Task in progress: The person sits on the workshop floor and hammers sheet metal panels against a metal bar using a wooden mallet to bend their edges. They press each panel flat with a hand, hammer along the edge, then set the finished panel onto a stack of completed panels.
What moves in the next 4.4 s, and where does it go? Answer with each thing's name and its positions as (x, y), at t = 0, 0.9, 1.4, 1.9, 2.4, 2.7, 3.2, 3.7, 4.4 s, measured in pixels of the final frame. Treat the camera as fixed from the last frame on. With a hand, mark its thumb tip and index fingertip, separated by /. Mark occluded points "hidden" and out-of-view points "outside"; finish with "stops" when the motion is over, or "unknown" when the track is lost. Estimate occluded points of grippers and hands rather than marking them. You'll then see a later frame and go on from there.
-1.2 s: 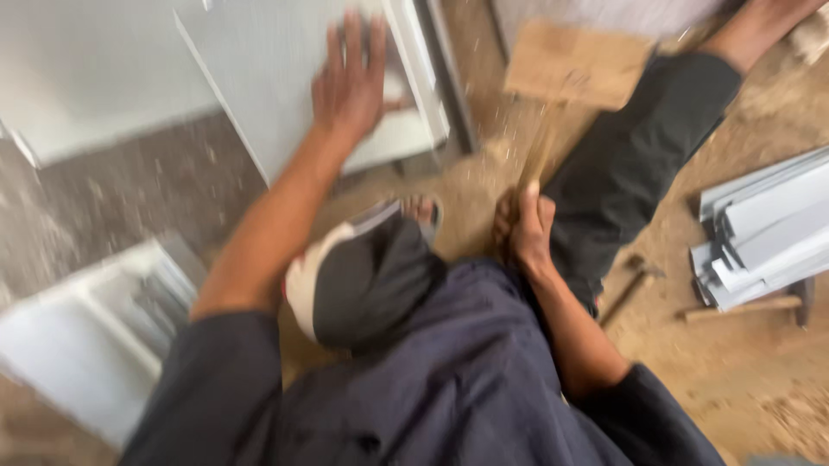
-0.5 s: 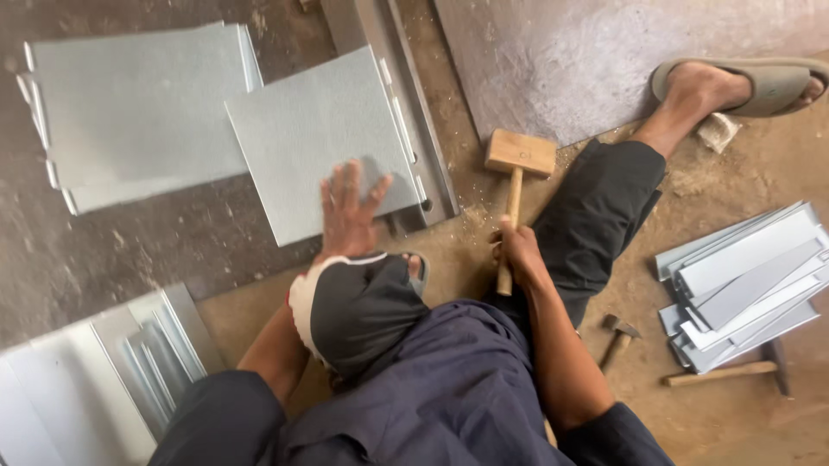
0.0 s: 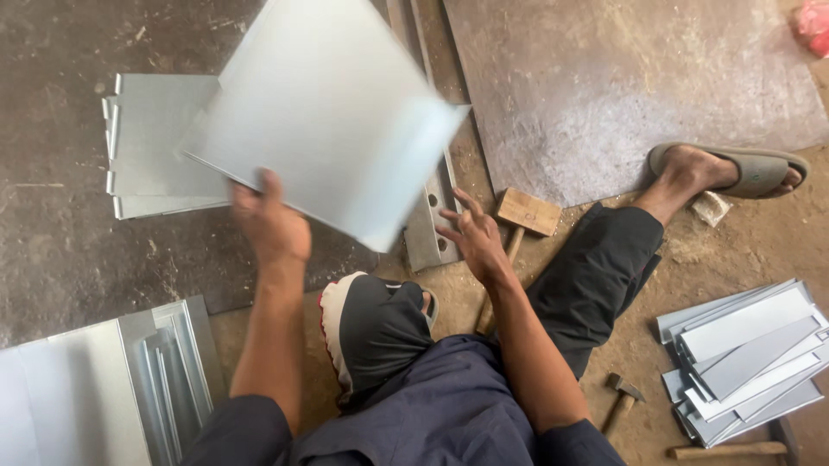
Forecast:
sheet metal panel with bent edges: (324, 116) (477, 193) (471, 198) (462, 185) (340, 174) (308, 173) (7, 361) (106, 421) (106, 421)
flat sheet metal panel: (168, 136) (168, 136) (168, 136) (168, 136) (168, 136) (168, 136) (168, 136) (168, 136) (301, 145)
left hand: (283, 177)/(268, 161) (393, 108)/(421, 123) (383, 110)/(401, 120) (357, 129)/(364, 120) (402, 227)/(394, 212) (335, 223)/(327, 204) (65, 373)/(39, 380) (180, 300)/(160, 288) (304, 195)/(291, 157)
right hand: (467, 218)/(460, 211) (546, 232)/(538, 227) (532, 238)/(523, 235) (524, 228)/(514, 228) (425, 219)/(404, 228) (488, 247)/(478, 253) (508, 258)/(505, 261) (508, 262)/(505, 266) (440, 256)/(435, 251)

